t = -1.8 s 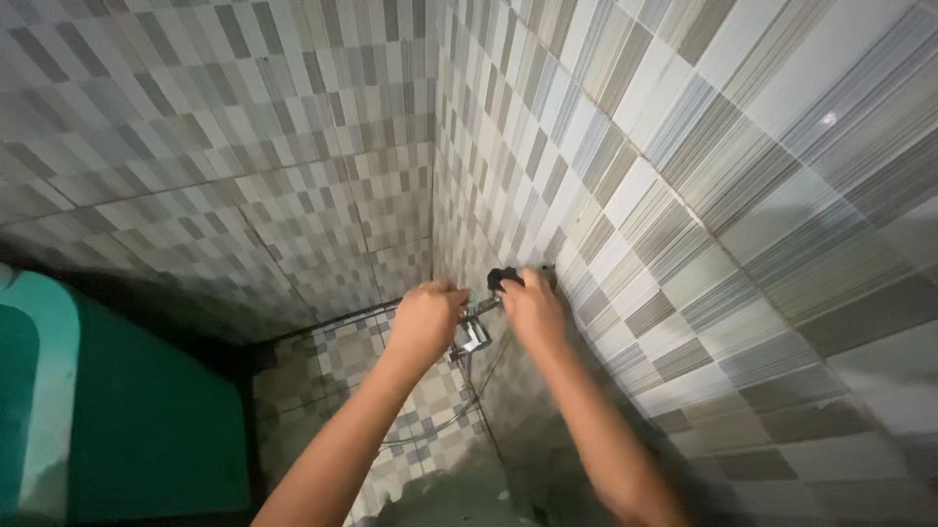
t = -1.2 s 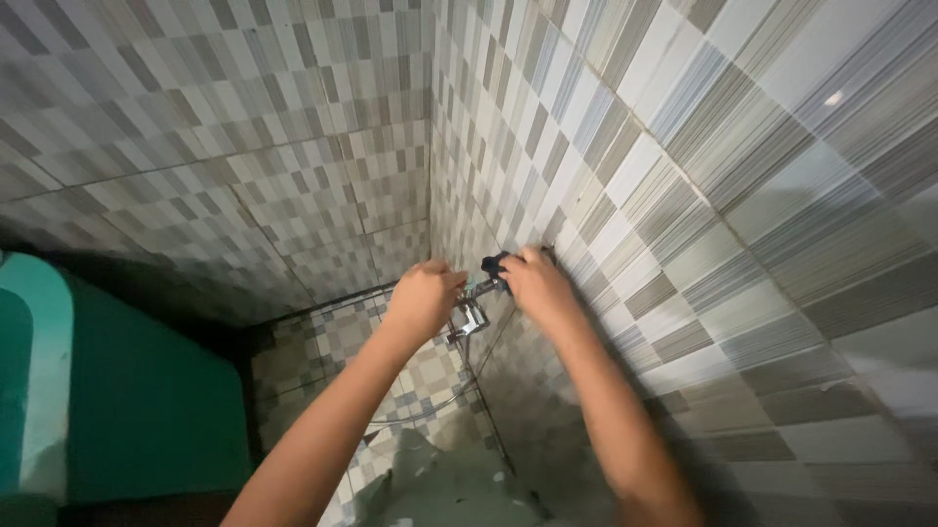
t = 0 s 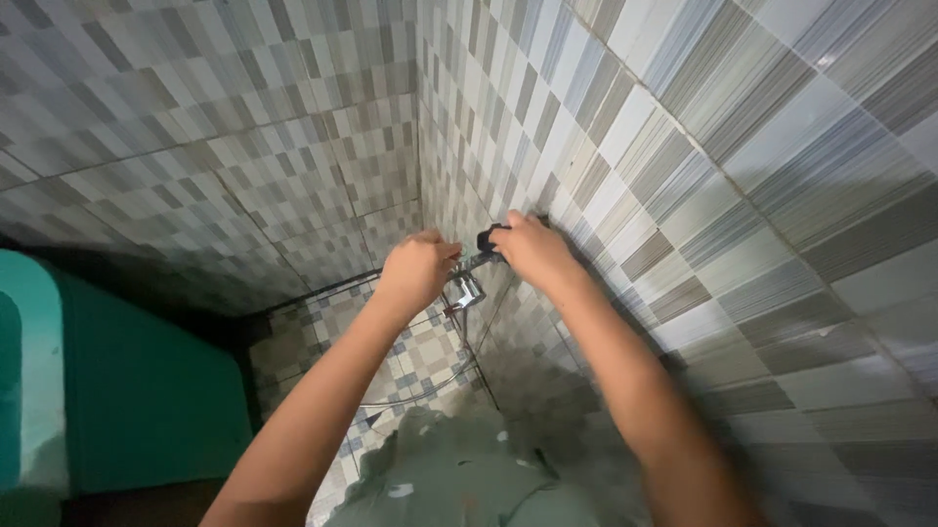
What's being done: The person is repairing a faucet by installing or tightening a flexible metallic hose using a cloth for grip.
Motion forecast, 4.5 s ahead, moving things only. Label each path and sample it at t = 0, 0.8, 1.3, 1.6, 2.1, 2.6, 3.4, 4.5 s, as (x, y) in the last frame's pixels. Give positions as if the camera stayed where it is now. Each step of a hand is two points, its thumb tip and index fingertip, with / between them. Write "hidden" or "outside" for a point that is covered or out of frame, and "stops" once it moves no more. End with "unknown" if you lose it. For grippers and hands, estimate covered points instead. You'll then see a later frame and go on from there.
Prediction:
black cloth: (490, 239) (513, 240) (511, 240) (497, 290) (492, 298) (481, 347) (458, 355) (433, 324)
left hand: (453, 262)/(458, 252) (454, 263)/(462, 251) (455, 260)/(463, 249) (460, 265)/(465, 250) (463, 267)/(467, 254) (424, 285)/(421, 276) (436, 335)/(453, 320) (433, 319)/(429, 318)
right hand: (498, 250)/(496, 247) (520, 264)/(514, 248) (517, 265)/(512, 250) (513, 279)/(505, 274) (501, 291)/(488, 288) (496, 330)/(468, 328) (474, 352)/(466, 334) (462, 335)/(467, 333)

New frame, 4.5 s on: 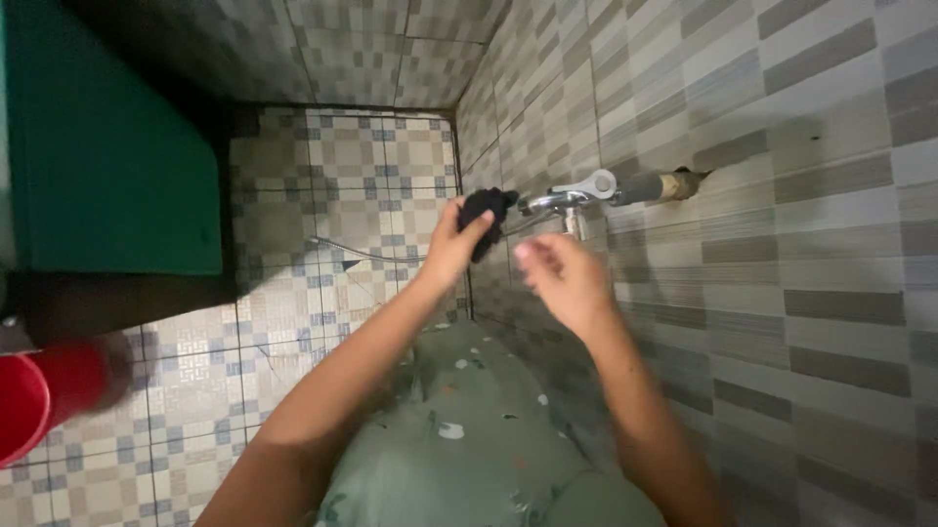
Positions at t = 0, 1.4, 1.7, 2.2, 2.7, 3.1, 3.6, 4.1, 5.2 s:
black cloth: (485, 217) (611, 165) (528, 156) (521, 157) (483, 208) (476, 217) (508, 228) (504, 224) (542, 274)
left hand: (488, 213)/(481, 206) (502, 204)/(518, 229) (510, 201)/(520, 228) (489, 199)/(515, 231) (428, 187)/(476, 193) (465, 203)/(479, 194) (502, 184)/(513, 224) (476, 196)/(510, 206) (527, 274)/(547, 235)
right hand: (523, 253)/(525, 250) (590, 186)/(608, 164) (517, 159)/(531, 137) (509, 165)/(523, 145) (499, 241)/(503, 199) (539, 237)/(543, 211) (545, 195)/(536, 177) (538, 185)/(529, 169) (528, 286)/(552, 253)

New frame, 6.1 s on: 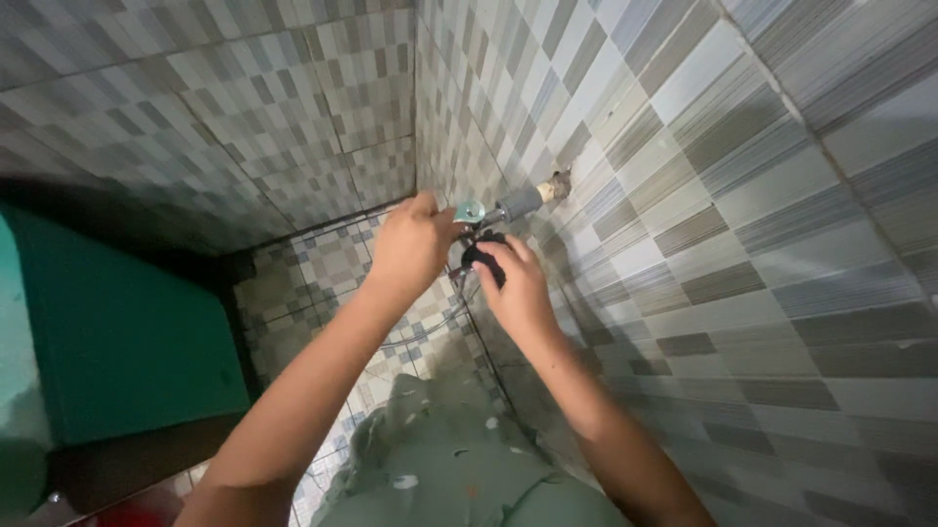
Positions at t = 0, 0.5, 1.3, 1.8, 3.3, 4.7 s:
black cloth: (485, 256) (488, 243) (505, 213) (503, 206) (512, 195) (486, 259)
left hand: (460, 232)/(451, 223) (460, 231)/(448, 228) (453, 232)/(447, 222) (452, 230)/(446, 221) (457, 230)/(446, 228) (473, 228)/(470, 212)
right hand: (477, 261)/(483, 243) (480, 247)/(487, 232) (499, 219)/(507, 202) (490, 226)/(492, 210) (512, 203)/(511, 197) (499, 239)/(486, 235)

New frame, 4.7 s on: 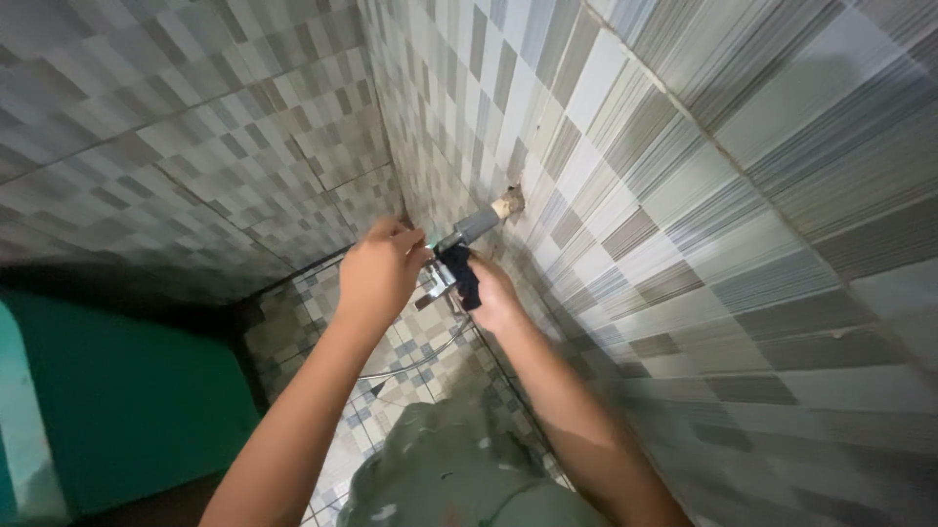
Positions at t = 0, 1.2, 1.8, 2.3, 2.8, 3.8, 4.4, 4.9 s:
black cloth: (462, 275) (412, 317) (422, 314) (422, 313) (430, 320) (515, 279) (418, 249) (430, 231)
left hand: (428, 254)/(422, 239) (376, 314)/(386, 321) (394, 295)/(397, 279) (394, 299)/(394, 284) (405, 306)/(406, 292) (398, 275)/(395, 260) (404, 282)/(400, 273) (406, 281)/(405, 274)
right hand: (471, 253)/(458, 251) (426, 299)/(413, 301) (438, 292)/(422, 290) (438, 293)/(421, 288) (447, 301)/(428, 296) (529, 267)/(531, 251) (427, 241)/(420, 238) (434, 233)/(435, 224)

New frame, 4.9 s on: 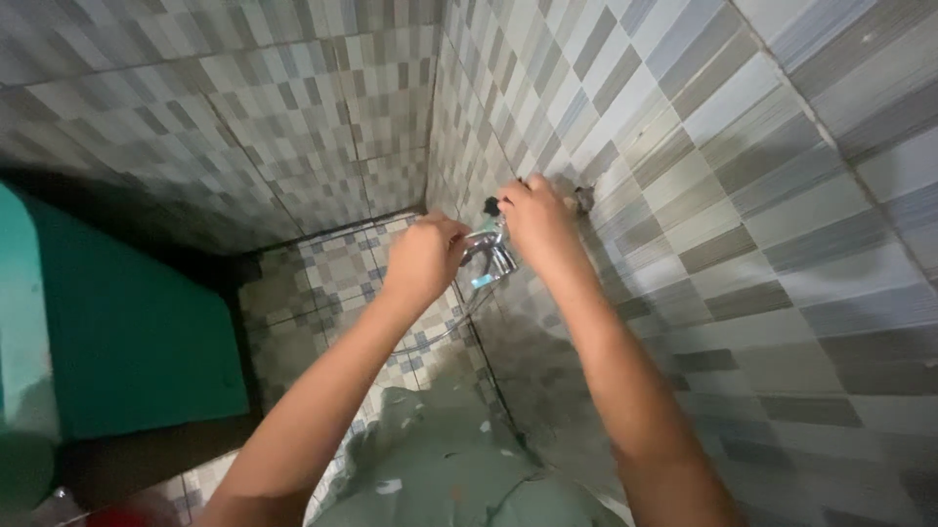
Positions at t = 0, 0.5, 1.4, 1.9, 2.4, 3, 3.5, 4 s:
black cloth: (497, 203) (496, 229) (472, 275) (449, 262) (437, 246) (466, 262) (459, 234) (485, 279)
left hand: (465, 244)/(464, 238) (470, 246)/(468, 239) (449, 262)/(468, 281) (428, 270)/(429, 243) (434, 226)/(423, 220) (469, 244)/(475, 240) (446, 197)/(460, 206) (453, 259)/(482, 262)
right hand: (501, 205)/(503, 197) (499, 233)/(498, 225) (473, 277)/(474, 263) (454, 298)/(467, 274) (460, 298)/(466, 269) (497, 263)/(511, 232) (504, 269)/(509, 246) (498, 299)/(512, 256)

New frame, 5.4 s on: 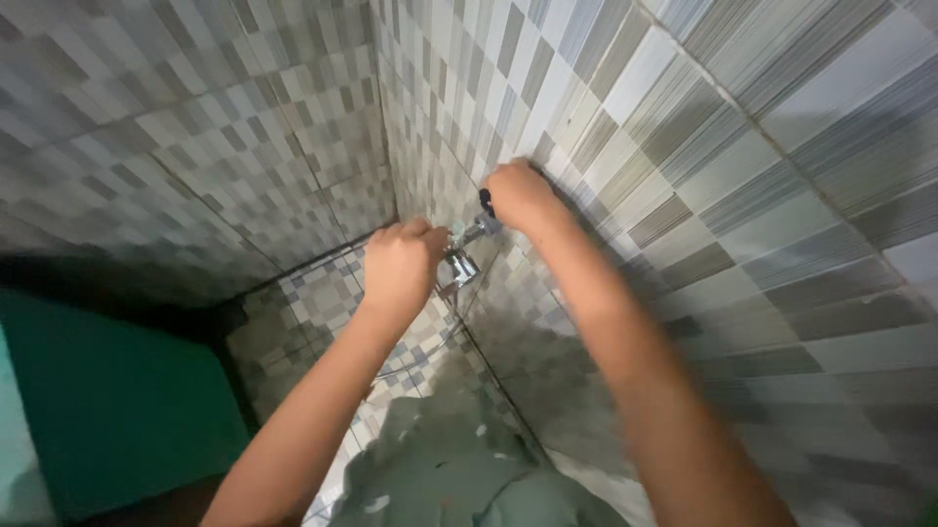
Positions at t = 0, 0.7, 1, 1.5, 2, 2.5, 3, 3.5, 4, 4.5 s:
black cloth: (488, 201) (470, 196) (476, 207) (481, 220) (483, 231) (505, 239) (477, 250) (482, 283) (525, 238) (513, 208)
right hand: (498, 192)/(497, 193) (482, 196)/(483, 193) (483, 219)/(481, 213) (485, 224)/(473, 212) (496, 248)/(483, 226) (523, 233)/(513, 220) (492, 251)/(480, 241) (488, 249)/(463, 265) (535, 233)/(522, 228) (508, 225)/(525, 199)

